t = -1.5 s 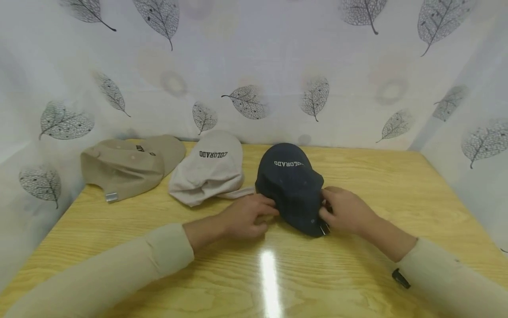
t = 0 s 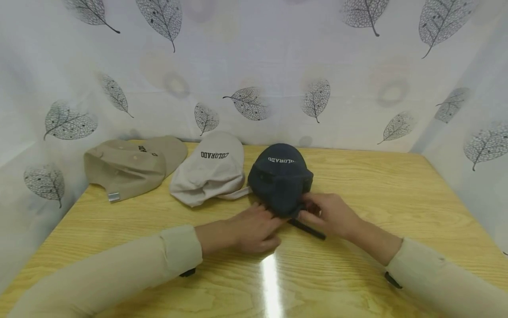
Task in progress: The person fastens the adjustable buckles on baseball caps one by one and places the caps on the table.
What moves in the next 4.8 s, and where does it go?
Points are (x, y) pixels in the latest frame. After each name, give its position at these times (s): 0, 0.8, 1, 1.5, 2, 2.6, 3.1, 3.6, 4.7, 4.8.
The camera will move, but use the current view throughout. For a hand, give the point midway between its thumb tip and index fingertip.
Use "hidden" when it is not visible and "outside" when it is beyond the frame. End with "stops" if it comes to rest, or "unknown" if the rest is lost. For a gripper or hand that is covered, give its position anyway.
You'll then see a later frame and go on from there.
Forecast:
left hand: (285, 231) (279, 230) (277, 229) (274, 231) (272, 227) (280, 224) (281, 220) (278, 213) stops
right hand: (300, 210) (307, 211) (304, 214) (306, 210) (303, 210) (297, 210) (294, 212) (293, 208) (285, 210) (285, 212)

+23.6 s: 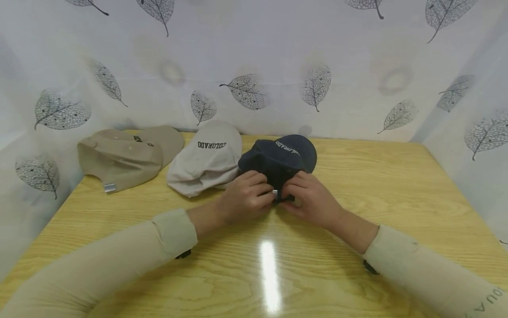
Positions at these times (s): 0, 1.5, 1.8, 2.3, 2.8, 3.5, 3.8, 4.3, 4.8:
right hand: (282, 203) (283, 200) (284, 200) (287, 199) (287, 199) (289, 199) (290, 198) (294, 198) (298, 198)

